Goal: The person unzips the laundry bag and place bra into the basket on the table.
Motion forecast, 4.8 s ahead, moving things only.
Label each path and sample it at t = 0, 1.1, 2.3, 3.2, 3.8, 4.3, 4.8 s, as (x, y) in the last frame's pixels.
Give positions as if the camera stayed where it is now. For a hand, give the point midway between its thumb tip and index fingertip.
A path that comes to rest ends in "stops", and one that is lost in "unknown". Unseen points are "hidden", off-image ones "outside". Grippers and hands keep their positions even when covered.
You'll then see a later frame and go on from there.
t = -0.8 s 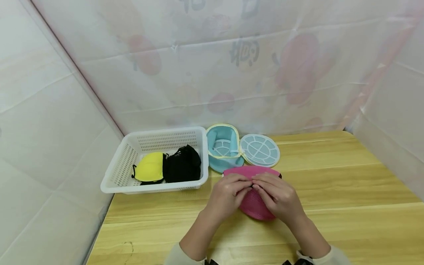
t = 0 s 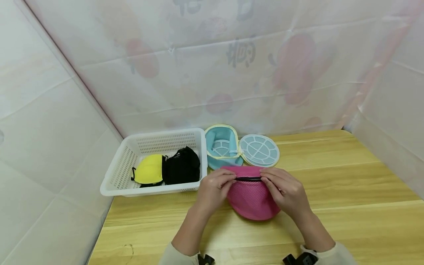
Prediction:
pink mesh laundry bag: (252, 193) (250, 195) (248, 195) (245, 196) (244, 194) (242, 196) (245, 191)
left hand: (243, 179) (243, 178) (239, 174) (245, 177) (244, 177) (252, 181) (236, 173)
right hand: (268, 179) (269, 177) (270, 175) (268, 175) (269, 175) (263, 179) (275, 170)

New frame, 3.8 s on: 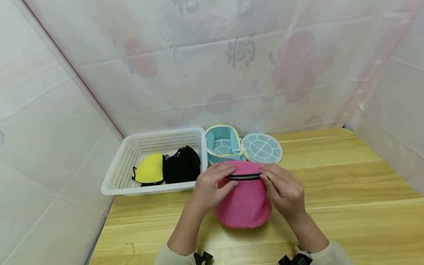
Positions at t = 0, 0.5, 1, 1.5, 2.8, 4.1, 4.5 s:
pink mesh laundry bag: (244, 194) (241, 197) (244, 191) (249, 192) (259, 195) (263, 204) (257, 197)
black bra: hidden hidden hidden hidden (256, 175) (264, 196) (252, 170)
left hand: (244, 177) (252, 181) (235, 174) (247, 181) (249, 185) (268, 199) (251, 166)
right hand: (268, 176) (262, 180) (275, 171) (276, 171) (294, 161) (280, 172) (287, 168)

